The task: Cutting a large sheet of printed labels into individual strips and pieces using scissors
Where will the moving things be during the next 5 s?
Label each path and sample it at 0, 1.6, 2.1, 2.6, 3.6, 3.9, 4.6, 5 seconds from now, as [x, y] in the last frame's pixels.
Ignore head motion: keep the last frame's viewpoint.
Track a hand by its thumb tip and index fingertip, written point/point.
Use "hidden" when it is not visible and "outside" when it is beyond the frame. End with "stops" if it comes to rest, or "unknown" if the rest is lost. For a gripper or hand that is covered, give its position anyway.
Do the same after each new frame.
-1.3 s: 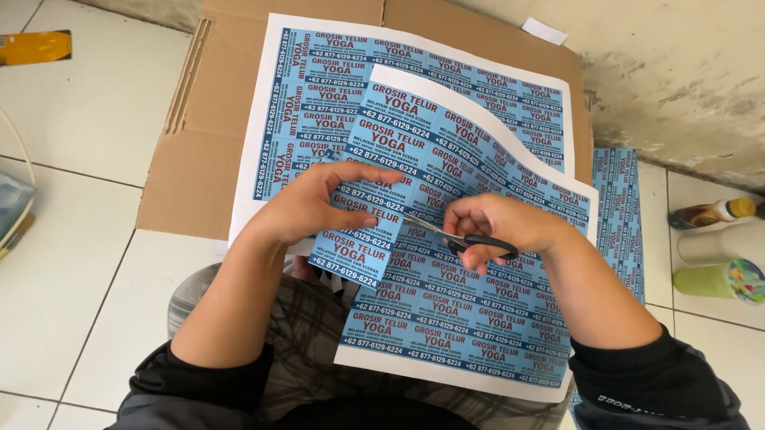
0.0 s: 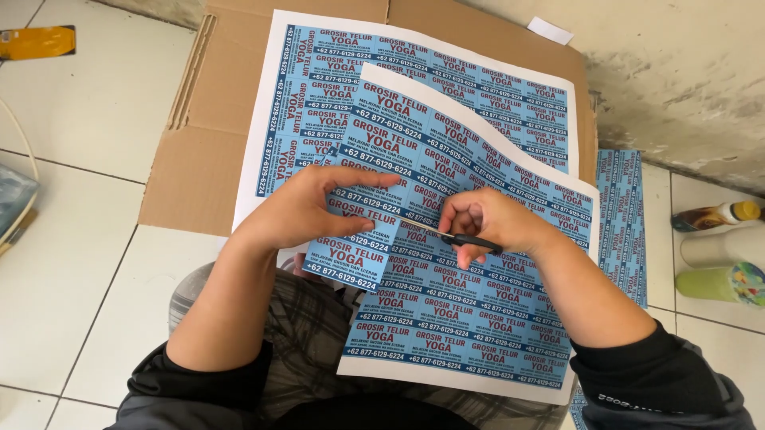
black-handled scissors: [454, 238] [444, 240] [444, 240] [443, 238] stops
right hand: [458, 270]/[445, 235] [447, 272]/[431, 234] [447, 273]/[433, 236] [444, 273]/[431, 235] [441, 271]/[434, 232] [441, 269]/[429, 230] [439, 272]/[430, 235] [433, 273]/[427, 237]

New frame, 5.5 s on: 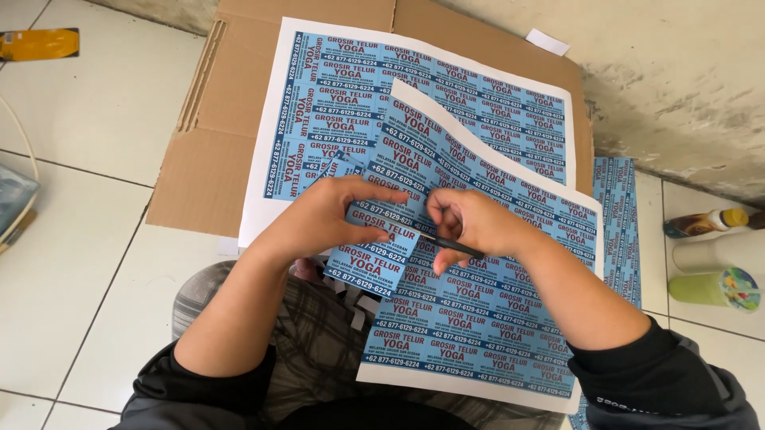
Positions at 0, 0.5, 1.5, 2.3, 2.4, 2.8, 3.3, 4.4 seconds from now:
black-handled scissors: [440, 241] [438, 241] [438, 240] [436, 241] [437, 242] [435, 241] [433, 243] [472, 222]
small blue two-label cutout: hidden hidden hidden hidden hidden hidden [380, 254] [378, 228]
left hand: [387, 238]/[404, 196] [392, 242]/[409, 200] [382, 234]/[397, 195] [384, 238]/[399, 197] [385, 238]/[399, 197] [384, 238]/[399, 197] [384, 240]/[399, 198] [370, 206]/[366, 138]
right hand: [435, 278]/[435, 229] [436, 274]/[437, 223] [434, 271]/[436, 218] [430, 275]/[439, 229] [426, 276]/[437, 230] [425, 279]/[436, 236] [423, 272]/[432, 218] [454, 249]/[463, 201]

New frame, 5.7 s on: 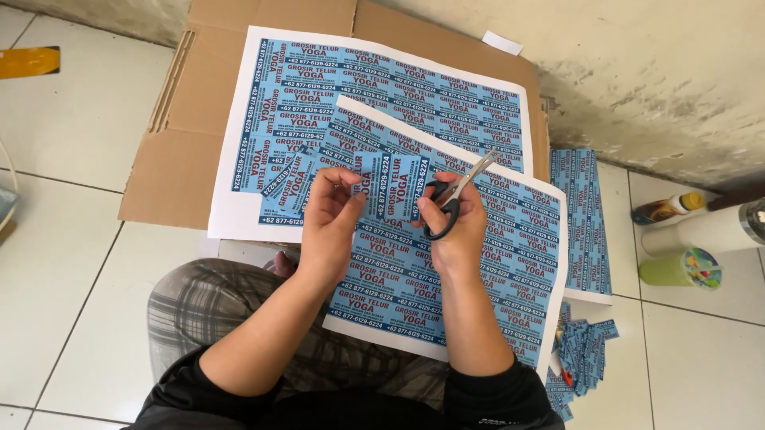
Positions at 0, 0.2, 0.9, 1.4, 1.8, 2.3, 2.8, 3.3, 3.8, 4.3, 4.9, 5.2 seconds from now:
black-handled scissors: [453, 197] [455, 197] [456, 199] [444, 202] [430, 254] [405, 275] stops
small blue two-label cutout: [390, 186] [394, 188] [387, 191] [379, 212] [356, 191] [367, 203] [365, 205] [365, 205] [366, 206] [366, 206] [372, 217] [371, 217]
left hand: [360, 195]/[353, 182] [363, 201]/[374, 182] [378, 214]/[378, 172] [364, 212]/[379, 196] [339, 195]/[347, 162] [347, 203]/[359, 173] [346, 204]/[360, 174] [346, 205]/[362, 175] [348, 203]/[362, 174] [351, 208]/[363, 174] [360, 225]/[374, 186] [360, 223]/[374, 184]
right hand: [417, 199]/[439, 178] [424, 200]/[444, 179] [423, 204]/[439, 181] [414, 213]/[429, 186] [408, 275]/[427, 239] [387, 300]/[401, 261] [385, 294]/[399, 258] stops

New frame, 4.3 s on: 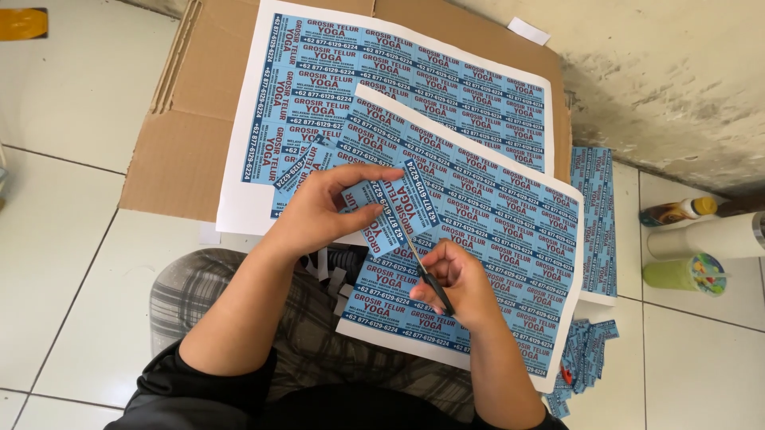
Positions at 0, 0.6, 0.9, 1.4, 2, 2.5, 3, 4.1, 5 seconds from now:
small blue two-label cutout: [396, 209] [401, 221] [400, 221] [399, 221] [405, 232] [405, 233] [404, 234] [407, 240] [408, 245]
left hand: [378, 210]/[395, 174] [388, 229]/[405, 188] [387, 227]/[405, 185] [386, 220]/[403, 187] [393, 236]/[410, 206] [392, 236]/[410, 205] [389, 231]/[406, 204] [395, 236]/[413, 209] [399, 243]/[417, 216]

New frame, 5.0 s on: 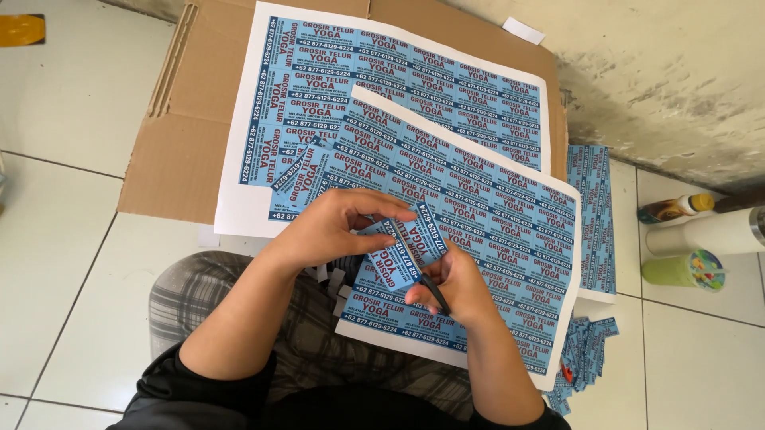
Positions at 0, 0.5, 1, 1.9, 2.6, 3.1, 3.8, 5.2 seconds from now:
black-handled scissors: [423, 277] [423, 278] [428, 277] [476, 234] [411, 121] [410, 121] [420, 116] [504, 171]
small blue two-label cutout: [404, 245] [404, 248] [385, 217] [318, 169] [307, 167] [312, 177] [318, 174] hidden
left hand: [395, 242]/[413, 215] [397, 248]/[415, 221] [370, 211]/[381, 186] [297, 158]/[298, 141] [284, 149]/[296, 129] [301, 152]/[304, 142] [318, 176]/[319, 156] [359, 210]/[383, 186]
right hand: [400, 302]/[413, 256] [402, 300]/[414, 258] [412, 305]/[420, 261] [436, 245]/[467, 189] [391, 161]/[412, 105] [399, 161]/[417, 99] [405, 154]/[420, 99] [453, 172]/[524, 111]

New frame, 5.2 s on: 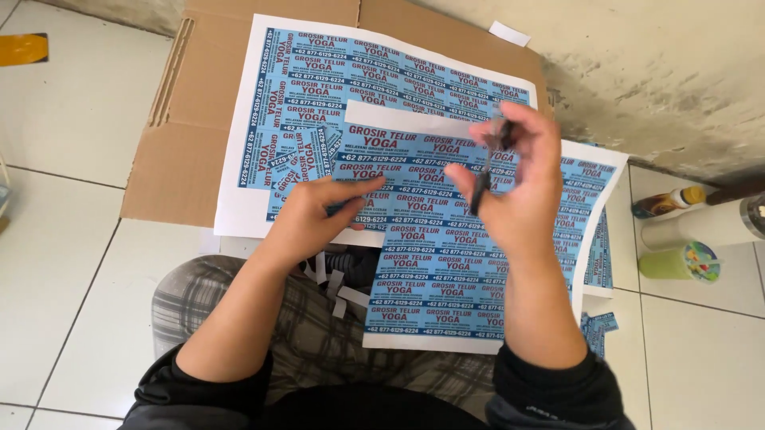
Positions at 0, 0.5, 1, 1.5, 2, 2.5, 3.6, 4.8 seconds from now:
black-handled scissors: [490, 161] [419, 287] [404, 276] [407, 271] [407, 272] [408, 273] [398, 276] [405, 281]
large partly cut sheet of blue labels: [460, 221] [474, 197] [484, 194] [486, 195] [469, 193] [458, 195] [446, 206] [448, 202]
left hand: [356, 206]/[378, 182] [364, 197]/[373, 166] [372, 205]/[375, 171] [378, 218]/[379, 176] [379, 219]/[379, 176] [380, 221]/[381, 179] [372, 212]/[370, 159] [373, 222]/[368, 170]
right hand: [443, 165]/[507, 104] [401, 309]/[402, 273] [389, 285]/[388, 270] [389, 280]/[392, 258] [388, 283]/[395, 255] [387, 282]/[395, 255] [377, 287]/[393, 262] [383, 307]/[393, 267]

